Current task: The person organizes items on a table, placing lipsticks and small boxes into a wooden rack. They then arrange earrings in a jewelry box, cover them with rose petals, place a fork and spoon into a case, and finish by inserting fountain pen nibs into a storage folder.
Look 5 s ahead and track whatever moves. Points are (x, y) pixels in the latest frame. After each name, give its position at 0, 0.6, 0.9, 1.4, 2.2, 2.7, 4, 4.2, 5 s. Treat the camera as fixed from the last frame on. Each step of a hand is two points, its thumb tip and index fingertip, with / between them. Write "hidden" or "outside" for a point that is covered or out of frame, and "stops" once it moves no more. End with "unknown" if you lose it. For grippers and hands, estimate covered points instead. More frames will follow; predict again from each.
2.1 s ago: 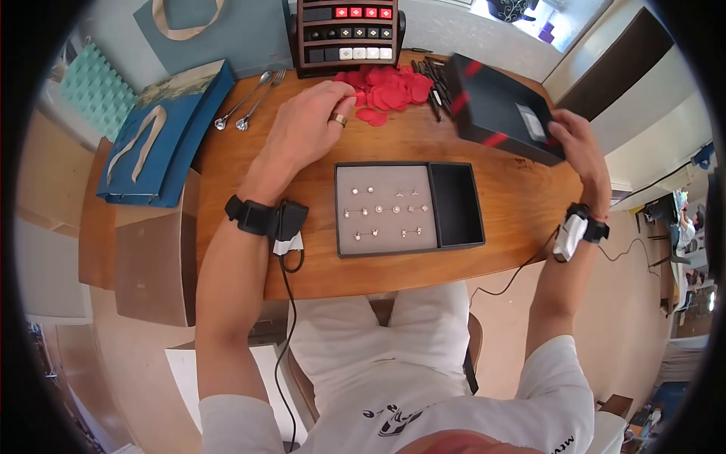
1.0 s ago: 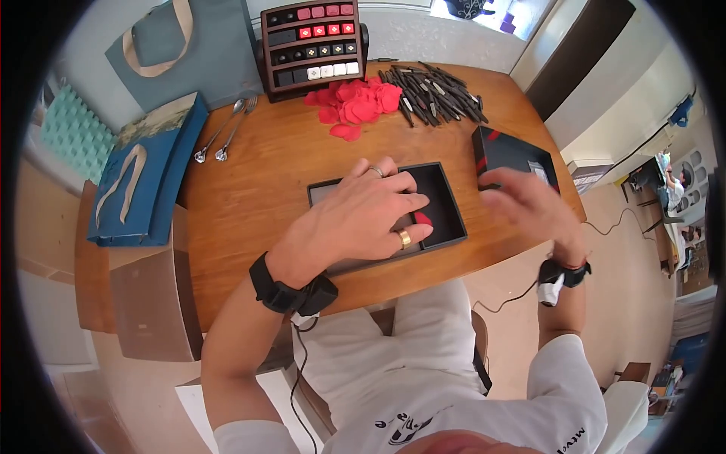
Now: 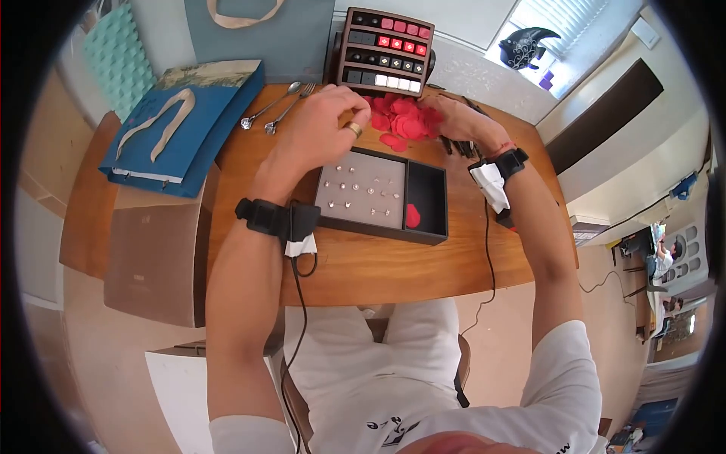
red rose petals: (404, 118) (423, 123) (439, 162) (423, 197) (423, 197) (423, 197) (419, 206) (416, 198) (427, 202)
left hand: (367, 113)/(365, 110) (338, 105)/(334, 102) (342, 111)/(334, 120) (346, 117)/(339, 131) (352, 128)/(345, 136) (361, 158)/(344, 158) (357, 155)/(340, 159) (360, 156)/(344, 159) (361, 152)/(351, 144)
right hand: (435, 127)/(419, 105) (450, 125)/(446, 117) (447, 170)/(445, 165) (449, 174)/(444, 171) (412, 132)/(393, 113) (434, 125)/(419, 114) (439, 215)/(434, 196) (435, 209)/(430, 197) (438, 180)/(431, 161)

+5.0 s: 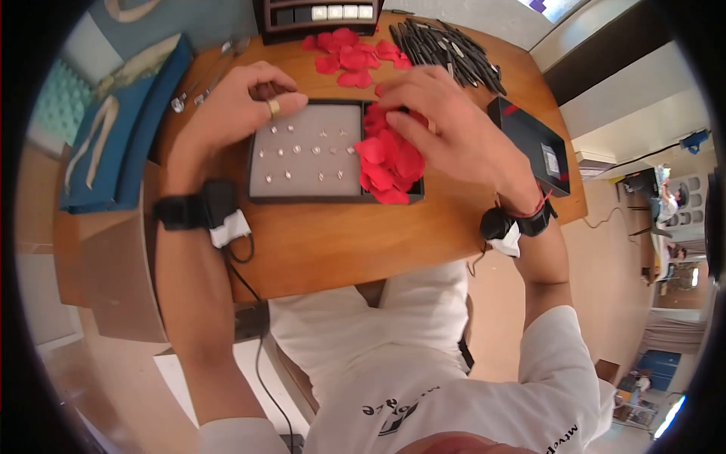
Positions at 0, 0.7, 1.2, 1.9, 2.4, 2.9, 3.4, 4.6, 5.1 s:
left hand: (299, 103)/(288, 95) (378, 166)/(373, 132) (371, 145)/(379, 130) (385, 127)/(390, 95) (347, 139)/(356, 114) (357, 128)/(358, 119) (374, 108)/(375, 93) (397, 41)/(390, 37) (408, 68)/(395, 51)
right hand: (400, 123)/(387, 99) (425, 140)/(420, 118) (427, 123)/(432, 116) (416, 123)/(419, 105) (420, 134)/(422, 122) (423, 138)/(423, 135) (453, 89)/(446, 85) (478, 77)/(475, 80) (499, 65)/(492, 69)

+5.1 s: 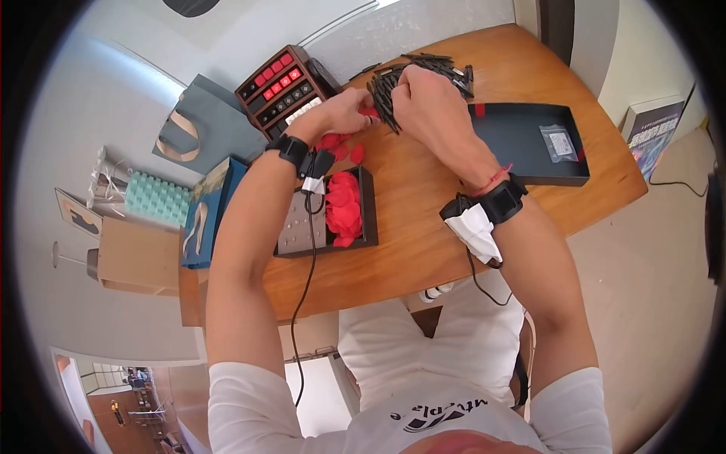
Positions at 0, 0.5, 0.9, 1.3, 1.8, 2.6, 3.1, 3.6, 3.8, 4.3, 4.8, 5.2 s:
left hand: (375, 124)/(365, 113) (340, 130)/(346, 124) (326, 139)/(323, 117) (339, 130)/(342, 128) (370, 146)/(336, 123) (313, 148)/(324, 136) (331, 184)/(334, 179) (308, 195)/(309, 183) (307, 206)/(310, 190) (319, 202)/(318, 192) (353, 146)/(331, 142) (354, 158)/(358, 149)
right hand: (401, 90)/(410, 93) (398, 89)/(407, 95) (390, 94)/(399, 98) (391, 98)/(400, 101) (391, 99)/(396, 103) (387, 106)/(395, 110) (380, 115)/(385, 117) (369, 178)/(375, 177) (360, 178)/(361, 178) (370, 139)/(371, 135) (381, 132)/(377, 129) (377, 132)/(379, 123)

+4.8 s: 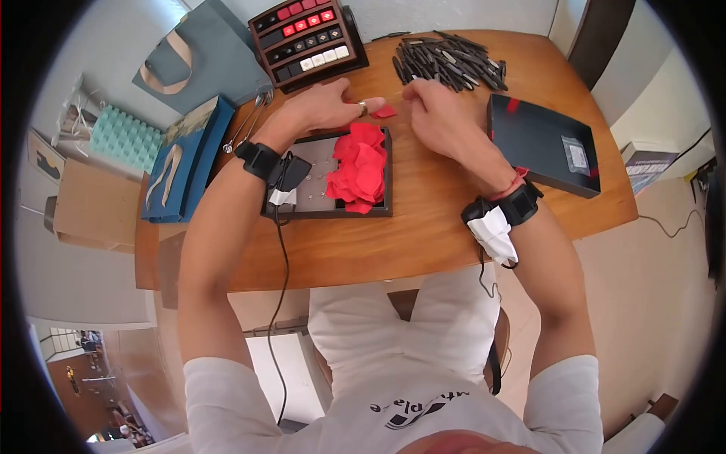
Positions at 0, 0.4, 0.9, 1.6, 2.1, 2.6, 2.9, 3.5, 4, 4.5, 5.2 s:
left hand: (377, 105)/(346, 97) (373, 118)/(378, 110) (345, 127)/(359, 113) (354, 176)/(352, 148) (343, 176)/(343, 141) (322, 160)/(336, 141) (332, 160)/(345, 142) (348, 182)/(348, 148) (348, 204)/(358, 159) (361, 215)/(365, 167) (337, 171)/(339, 144)
right hand: (416, 98)/(409, 94) (416, 96)/(418, 88) (410, 100)/(408, 94) (404, 119)/(403, 109) (389, 123)/(391, 120) (392, 119)/(377, 112) (398, 129)/(357, 114) (404, 134)/(384, 115) (413, 194)/(400, 151) (417, 187)/(404, 169) (395, 116)/(390, 105)

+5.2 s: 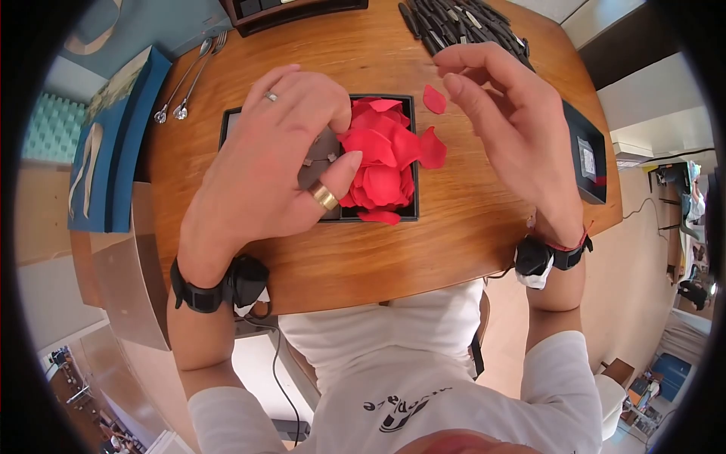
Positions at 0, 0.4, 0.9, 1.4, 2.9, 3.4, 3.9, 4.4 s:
red rose petals: (379, 157) (379, 158) (381, 159) (374, 157) (381, 169) (388, 169) (375, 186) (380, 202)
small clear plastic packet with label: (586, 157) (586, 157) (586, 157) (586, 157) (586, 157) (586, 157) (589, 157) (532, 135)
left hand: (342, 160)/(353, 119) (363, 188)/(374, 145) (342, 151)/(351, 133) (324, 135)/(333, 119) (369, 219)/(354, 191) (363, 178)/(351, 156) (366, 166)/(341, 133) (343, 127)/(331, 117)
right hand: (449, 91)/(438, 72) (436, 151)/(431, 122) (435, 115)/(428, 100) (413, 141)/(415, 131) (429, 111)/(426, 109) (466, 66)/(468, 64) (587, 159)/(600, 163) (547, 152)/(554, 159)

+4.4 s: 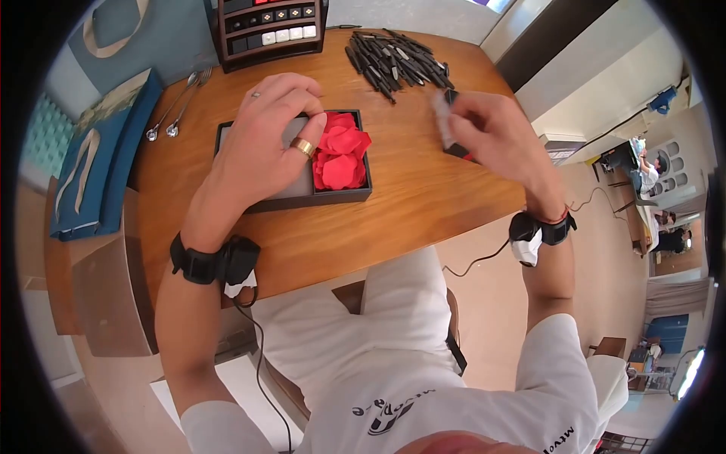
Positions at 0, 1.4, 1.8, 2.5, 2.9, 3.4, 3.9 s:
black box lid with red ribbon: (462, 136) (486, 125) (506, 113) (355, 77) (307, 131) (292, 156) (289, 162)
small clear plastic packet with label: (444, 116) (347, 142) (349, 145) (349, 145) hidden hidden hidden
left hand: (318, 120)/(311, 113) (318, 159)/(333, 139) (322, 135)/(322, 103) (293, 164)/(281, 45) (249, 201)/(260, 90) (240, 125)/(232, 91) (236, 112)/(232, 109)
right hand: (456, 123)/(464, 130) (465, 154)/(472, 141) (506, 109)/(513, 107) (470, 35)/(439, 57) (368, 90)/(369, 102) (353, 119)/(355, 116) (354, 112)/(358, 120)

